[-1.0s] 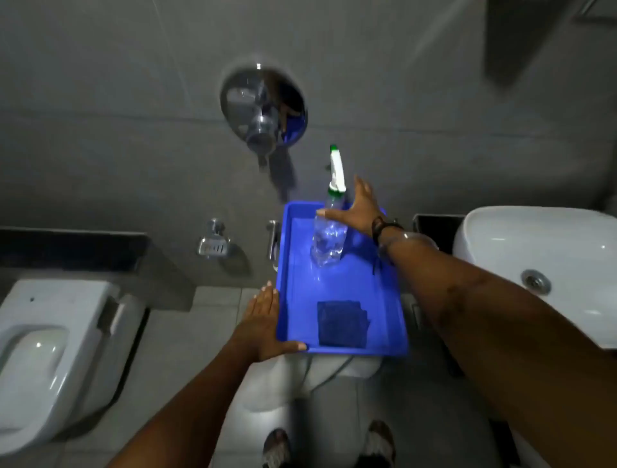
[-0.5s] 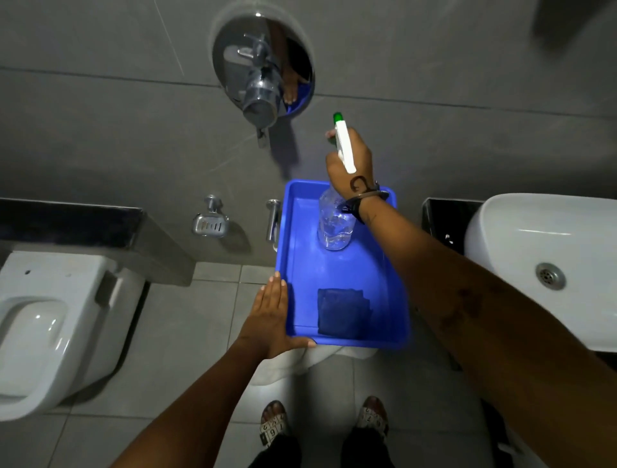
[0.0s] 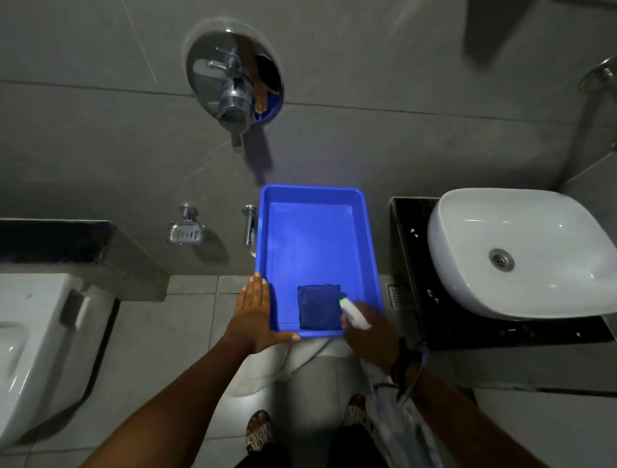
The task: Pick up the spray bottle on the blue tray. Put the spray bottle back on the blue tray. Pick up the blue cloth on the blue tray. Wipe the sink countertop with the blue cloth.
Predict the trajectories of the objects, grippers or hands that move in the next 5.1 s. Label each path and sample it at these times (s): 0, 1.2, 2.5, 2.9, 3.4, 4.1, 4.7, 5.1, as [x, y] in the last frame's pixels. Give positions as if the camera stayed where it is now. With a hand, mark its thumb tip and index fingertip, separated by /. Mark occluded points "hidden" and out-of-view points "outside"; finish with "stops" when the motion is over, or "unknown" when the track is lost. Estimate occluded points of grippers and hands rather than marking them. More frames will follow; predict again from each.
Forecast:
clear spray bottle with white and green trigger: [388, 400] [372, 284] [322, 210] stops
blue cloth: [320, 307] [320, 307] [322, 302] [331, 299] [375, 291] [465, 324] [470, 337] [443, 293]
left hand: [301, 333]/[263, 277] [303, 336]/[261, 278] [317, 306]/[305, 304] [324, 291]/[316, 297] [362, 283]/[368, 279] [437, 320]/[435, 316] [488, 387]/[464, 331] [468, 344]/[437, 283]
right hand: [349, 325]/[344, 322] [379, 213]/[371, 189] [329, 308]/[342, 299] [335, 302]/[343, 297] [378, 292]/[371, 281] [496, 321]/[491, 317] [560, 289]/[550, 288] [521, 278]/[528, 272]

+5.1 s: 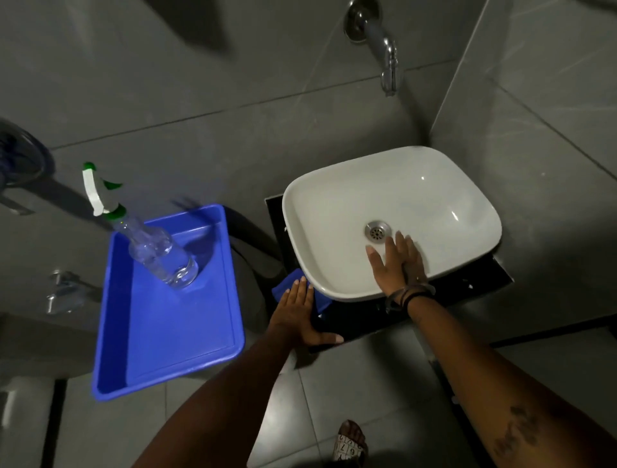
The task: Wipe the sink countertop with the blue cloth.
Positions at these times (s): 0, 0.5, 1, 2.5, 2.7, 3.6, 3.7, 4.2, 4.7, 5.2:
blue cloth: [297, 290] [269, 223] [270, 229] [267, 208] [274, 249] [331, 318] [342, 330] [492, 277] [392, 314] [286, 337]
left hand: [338, 336]/[308, 278] [292, 270]/[284, 217] [292, 288]/[288, 228] [280, 256]/[284, 202] [288, 304]/[291, 242] [322, 300]/[299, 255] [342, 280]/[312, 238] [357, 272]/[321, 238] [356, 270]/[318, 237] [256, 298]/[245, 282]
right hand: [369, 251]/[388, 239] [365, 248]/[394, 231] [363, 247]/[392, 231] [357, 257]/[378, 245] [357, 253]/[379, 247] [294, 355]/[310, 315] [294, 361]/[314, 320] [449, 296]/[476, 268] [346, 337]/[378, 305] [294, 347]/[294, 329]

